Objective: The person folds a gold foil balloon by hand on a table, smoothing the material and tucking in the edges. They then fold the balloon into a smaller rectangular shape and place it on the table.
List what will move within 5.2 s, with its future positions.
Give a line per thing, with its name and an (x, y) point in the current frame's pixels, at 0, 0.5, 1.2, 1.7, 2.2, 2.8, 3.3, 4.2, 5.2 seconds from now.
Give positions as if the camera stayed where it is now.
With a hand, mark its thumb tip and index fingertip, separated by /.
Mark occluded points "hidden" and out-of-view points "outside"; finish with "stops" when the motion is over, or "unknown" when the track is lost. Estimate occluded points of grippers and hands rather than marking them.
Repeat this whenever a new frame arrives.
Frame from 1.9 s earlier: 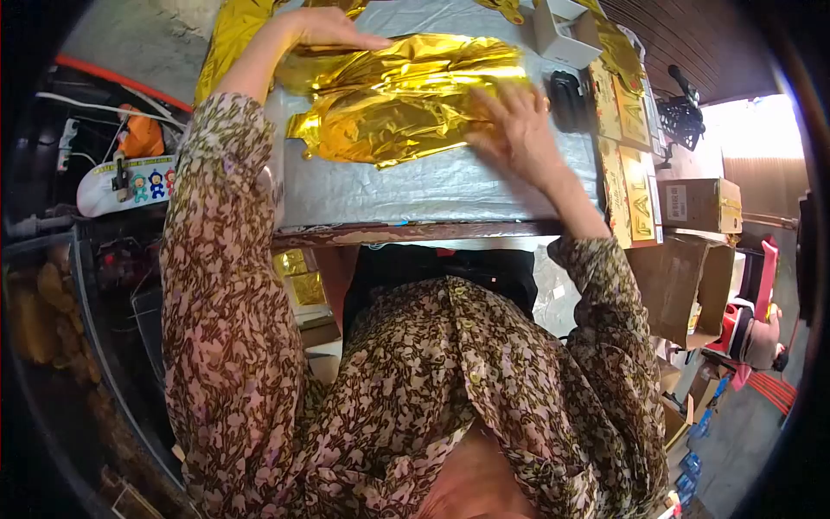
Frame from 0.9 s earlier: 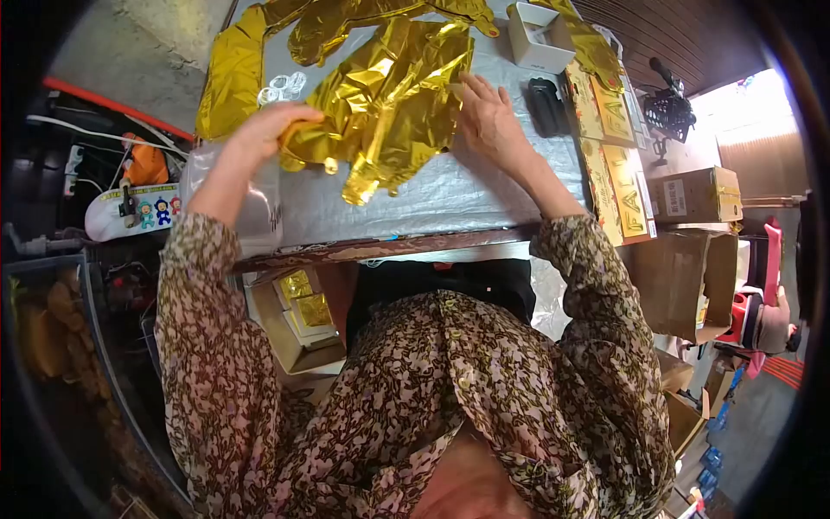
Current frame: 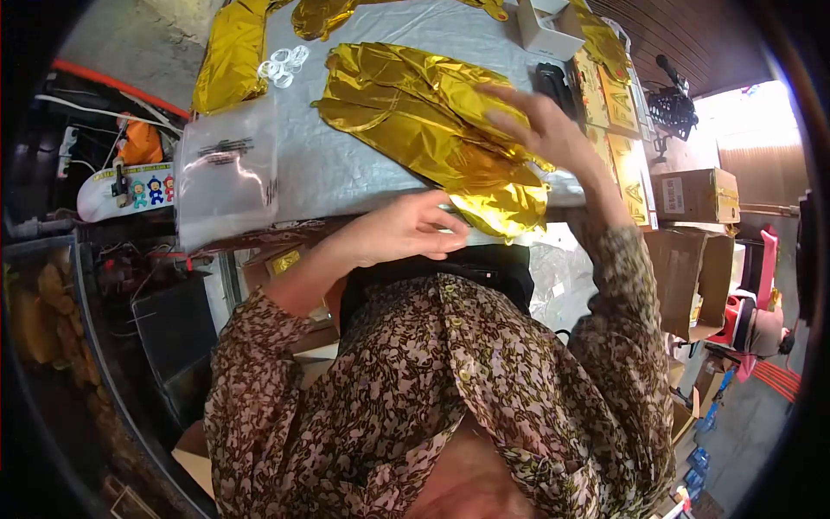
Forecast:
gold foil balloon: (434, 127) (437, 109) (433, 126) (431, 134) (437, 146) (430, 139) (430, 110) (419, 132) (418, 128)
left hand: (459, 237)/(462, 200) (433, 207)/(444, 174) (339, 146)/(367, 122) (335, 139)/(302, 115) (362, 82)/(344, 69) (370, 122)/(339, 93) (378, 123)/(348, 110) (412, 96)/(402, 61) (366, 42)/(387, 31)
right hand: (487, 124)/(479, 87) (495, 180)/(488, 150) (482, 228)/(484, 177) (491, 111)/(480, 85) (489, 127)/(490, 102) (485, 99)/(494, 99) (494, 120)/(497, 131) (486, 93)/(487, 61) (487, 91)/(484, 59)

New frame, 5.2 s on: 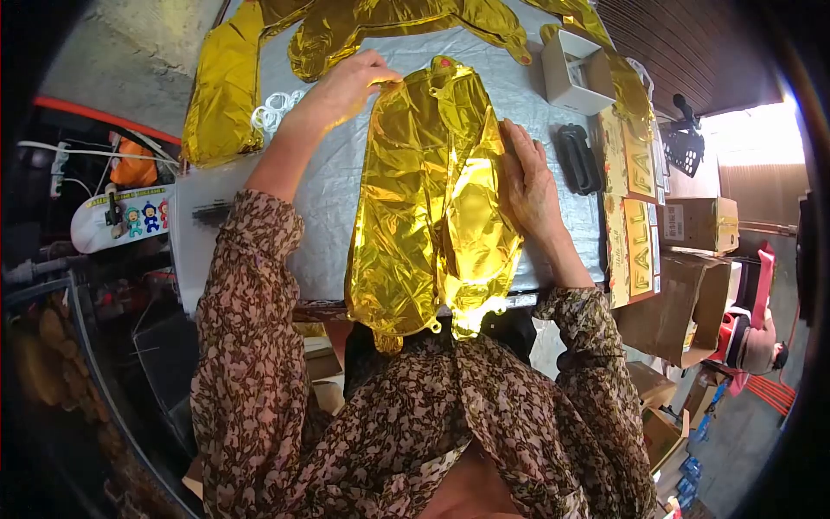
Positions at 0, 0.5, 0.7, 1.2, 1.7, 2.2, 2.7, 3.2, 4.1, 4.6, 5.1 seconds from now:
gold foil balloon: (432, 197) (431, 199) (436, 199) (437, 203) (433, 203) (433, 204) (435, 205) (435, 204) (444, 215) (440, 220) (433, 217)
left hand: (374, 88)/(399, 76) (384, 86)/(391, 78) (384, 83)/(394, 73) (428, 116)/(434, 96) (430, 119)/(433, 100) (428, 119)/(431, 97) (462, 102)/(490, 94) (473, 111)/(486, 99) (482, 127)/(481, 98) (483, 128)/(482, 99) (489, 157)/(481, 97)
right hand: (508, 159)/(508, 122) (510, 157)/(511, 123) (514, 156)/(514, 123) (498, 169)/(501, 131) (477, 173)/(478, 137) (473, 172)/(475, 135) (471, 173)/(474, 136) (465, 181)/(472, 140) (519, 208)/(500, 195) (498, 244)/(496, 211) (483, 262)/(485, 220)

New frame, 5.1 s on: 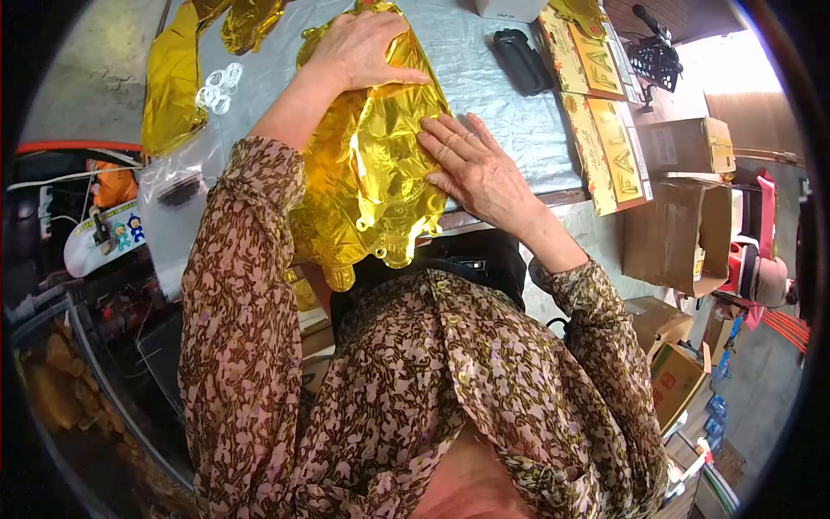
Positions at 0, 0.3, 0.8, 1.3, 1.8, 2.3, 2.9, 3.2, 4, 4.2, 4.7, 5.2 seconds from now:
gold foil balloon: (371, 143) (374, 138) (379, 135) (372, 132) (374, 133) (366, 132) (364, 139) (353, 138) (346, 144) (345, 146) (347, 148) (368, 145)
left hand: (420, 74)/(402, 21) (419, 78)/(398, 17) (415, 83)/(399, 20) (411, 60)/outside (408, 62)/(391, 4) (312, 78)/(291, 68) (316, 164)/(285, 169) (300, 161)/(279, 163) (335, 139)/(279, 118) (334, 141)/(278, 120) (305, 168)/(298, 162) (352, 162)/(349, 154)
right hand: (431, 178)/(424, 133) (432, 176)/(425, 136) (422, 53)/(405, 40) (420, 62)/(403, 43) (419, 59)/(402, 42) (409, 70)/(402, 45) (407, 68)/(402, 46) (407, 71)/(405, 48) (380, 128)/(351, 117) (374, 136)/(344, 127) (372, 138)/(345, 127) (388, 140)/(362, 130)

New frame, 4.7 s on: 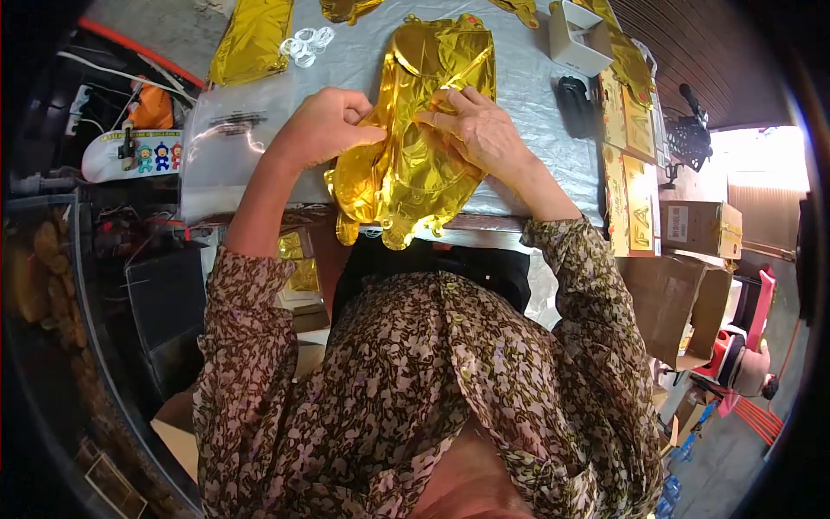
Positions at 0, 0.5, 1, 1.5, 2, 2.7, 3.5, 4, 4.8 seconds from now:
gold foil balloon: (418, 132) (438, 135) (440, 132) (447, 131) (451, 136) (452, 127) stops
left hand: (378, 136)/(370, 130) (424, 143)/(421, 137) (410, 126)/(417, 103) (425, 124)/(428, 96) (432, 129)/(440, 103) (433, 72)/(441, 56) (442, 21)/(439, 20) (434, 25)/(428, 20) (427, 74)/(428, 52)
right hand: (441, 132)/(421, 114) (452, 139)/(433, 123) (452, 143)/(432, 121) (458, 138)/(457, 130) (480, 110)/(474, 98) (461, 131)/(455, 110) stops

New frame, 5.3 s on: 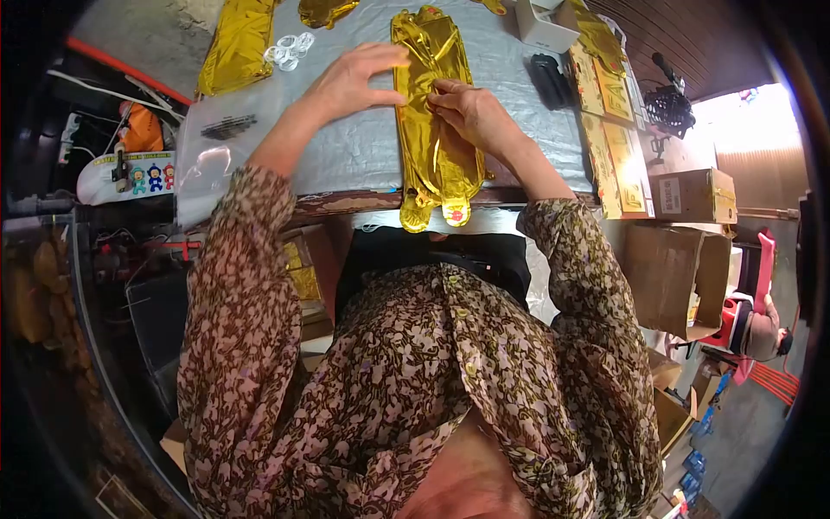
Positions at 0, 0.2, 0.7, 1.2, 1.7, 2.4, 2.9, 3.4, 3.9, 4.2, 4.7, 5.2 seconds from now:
gold foil balloon: (436, 117) (436, 120) (435, 121) (434, 116) (437, 103) (441, 106) (441, 105) (441, 105) (441, 99) (442, 94) (444, 86) (440, 54)
left hand: (401, 98)/(408, 55) (405, 112)/(408, 98) (409, 163)/(412, 129) (408, 141)/(411, 108) (430, 74)/(434, 58) (431, 88)/(436, 66) (407, 88)/(426, 72) (406, 96)/(432, 88) (407, 106)/(423, 93) (398, 102)/(423, 91) (401, 108)/(423, 85) (412, 95)/(397, 96)
right hand: (441, 109)/(430, 97) (440, 110)/(429, 97) (441, 108)/(432, 94) (442, 108)/(432, 93) (442, 95)/(438, 88) (479, 91)/(455, 76) (481, 101)/(454, 84) (486, 101)/(453, 85) (487, 99)/(458, 81) (490, 111)/(473, 85) (473, 112)/(462, 99) (466, 97)/(465, 90)

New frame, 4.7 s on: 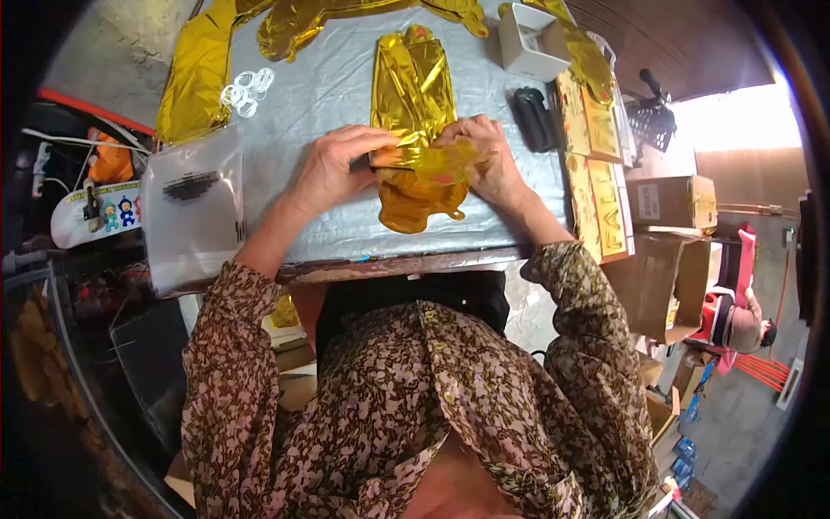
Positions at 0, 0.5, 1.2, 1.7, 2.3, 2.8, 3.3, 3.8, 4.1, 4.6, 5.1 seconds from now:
gold foil balloon: (418, 136) (414, 97) (410, 100) (419, 102) (428, 101) (429, 100) (428, 101) (429, 104) (431, 105) (429, 118) (438, 115)
left hand: (371, 163)/(395, 139) (382, 148)/(366, 149) (382, 149)/(364, 150) (386, 148)/(371, 146) (401, 114)/(387, 104) (406, 92)/(394, 67) (391, 123)/(372, 107) (393, 138)/(371, 127) (390, 146)/(369, 135) (387, 145)/(370, 129) (406, 127)/(395, 118)
right hand: (450, 163)/(438, 150) (443, 147)/(440, 138) (453, 140)/(464, 143) (463, 150)/(474, 134) unknown

